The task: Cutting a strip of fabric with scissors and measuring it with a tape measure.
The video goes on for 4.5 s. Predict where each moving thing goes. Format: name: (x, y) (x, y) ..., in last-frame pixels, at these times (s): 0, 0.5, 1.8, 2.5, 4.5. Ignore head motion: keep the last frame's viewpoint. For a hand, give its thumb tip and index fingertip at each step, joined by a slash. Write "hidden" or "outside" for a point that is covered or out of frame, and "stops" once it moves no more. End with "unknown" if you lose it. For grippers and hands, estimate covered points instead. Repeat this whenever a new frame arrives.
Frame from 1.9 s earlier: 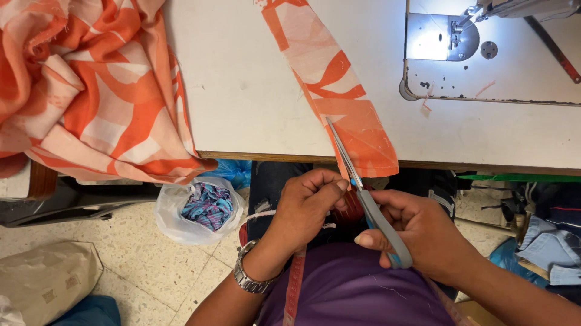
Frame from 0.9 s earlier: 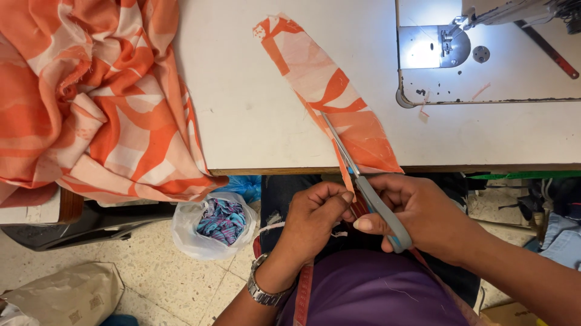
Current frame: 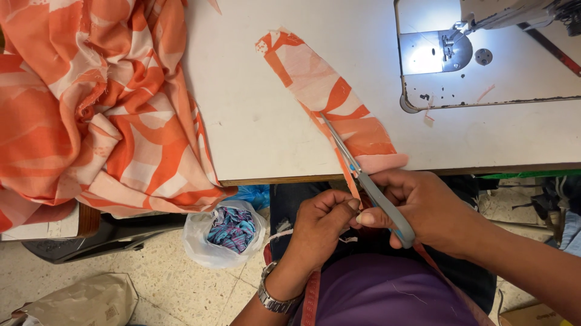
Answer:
grey and blue scissors: (364, 180) (360, 176) (419, 241) (449, 269) (539, 225)
tapered orange patterned fabric piece: (332, 100) (329, 100) (360, 189) (377, 164) hidden
left hand: (355, 203)/(361, 210) (353, 202)/(359, 207) (355, 173)/(357, 142) (359, 121)/(356, 119) unknown
right hand: (357, 221)/(351, 198) (356, 216)/(351, 195) (434, 291)/(415, 234) outside/(442, 253) (534, 270)/(530, 202)

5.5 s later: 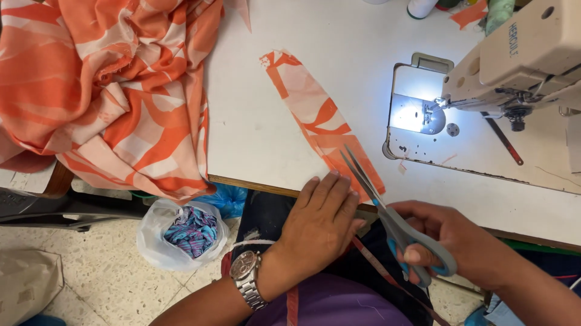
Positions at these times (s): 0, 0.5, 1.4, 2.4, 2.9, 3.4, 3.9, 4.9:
grey and blue scissors: (389, 216) (373, 197) (353, 187) (344, 181) (345, 182) (343, 175) (340, 165) (332, 153)
tapered orange patterned fabric piece: (320, 122) (319, 119) (317, 115) stops
left hand: (362, 217)/(354, 191) (350, 205)/(342, 182) (345, 200)/(341, 181) (344, 197)/(341, 181) (343, 195)/(340, 181) (343, 198)/(343, 180) stops
right hand: (404, 251)/(376, 215) (386, 224)/(364, 207) (356, 216)/(344, 196) (344, 210)/(335, 192) (344, 213)/(338, 195) (342, 203)/(341, 193) (337, 192)/(339, 184) (326, 177)/(329, 171)

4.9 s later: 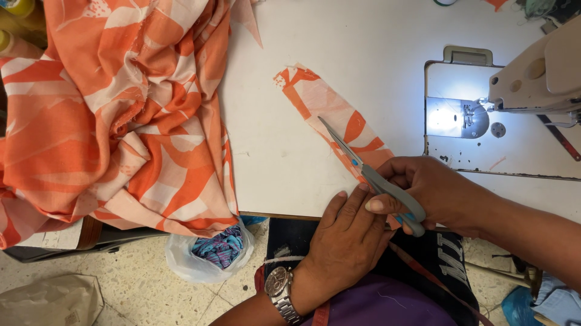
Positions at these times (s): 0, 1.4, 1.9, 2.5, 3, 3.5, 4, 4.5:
grey and blue scissors: (369, 174) (353, 155) (344, 148) (335, 139) (329, 132) (324, 123) (308, 97) (473, 195)
tapered orange patterned fabric piece: (348, 134) (344, 135) (342, 136) (342, 142) (336, 144) (352, 159) (355, 150) (354, 135)
thin orange fabric offcut: hidden hidden hidden hidden hidden hidden (317, 136) (297, 112)
left hand: (392, 225)/(385, 201) (390, 228)/(384, 204) (391, 228)/(383, 207) (392, 227)/(383, 208) (391, 228)/(383, 207) (389, 228)/(383, 208) (388, 228)/(384, 208) (333, 171)/(331, 151)
right hand: (367, 203)/(367, 193) (353, 185)/(358, 173) (343, 182)/(349, 168) (330, 173)/(342, 160) (321, 164)/(337, 153) (317, 154)/(334, 143) (293, 126)/(319, 117) (476, 245)/(493, 195)

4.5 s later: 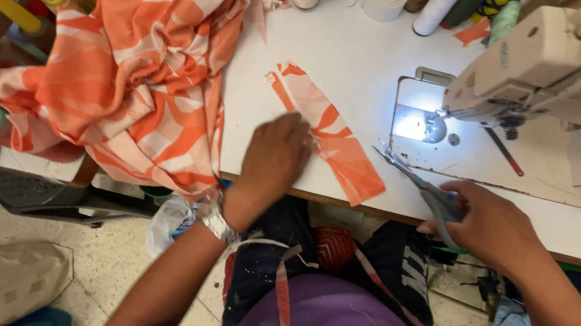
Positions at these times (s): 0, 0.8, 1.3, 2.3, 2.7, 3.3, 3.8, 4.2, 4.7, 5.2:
grey and blue scissors: (424, 188) (490, 171) (484, 173) (491, 176) (491, 176) (491, 176) (491, 176) (487, 177) (489, 178) (444, 269)
tapered orange patterned fabric piece: (330, 131) (330, 131) (341, 149) (320, 138) (317, 136) (315, 138) (319, 123) stops
thin orange fabric offcut: (289, 105) (381, 79) (390, 60) stops
left hand: (307, 148)/(307, 130) (398, 73)/(404, 70) (349, 138)/(354, 129) (318, 99)/(304, 73) (286, 62)/(288, 51) (279, 47)/(281, 47) (339, 163)/(342, 149) (357, 210)/(351, 190) (345, 201)/(351, 196) (347, 195)/(355, 190)
right hand: (418, 227)/(440, 190) (524, 203)/(519, 184) (522, 208)/(515, 190) (332, 213)/(346, 183) (334, 208)/(346, 180) (330, 210)/(345, 182) (383, 212)/(394, 186) (503, 203)/(504, 184) (531, 213)/(510, 180) (467, 315)/(444, 256)

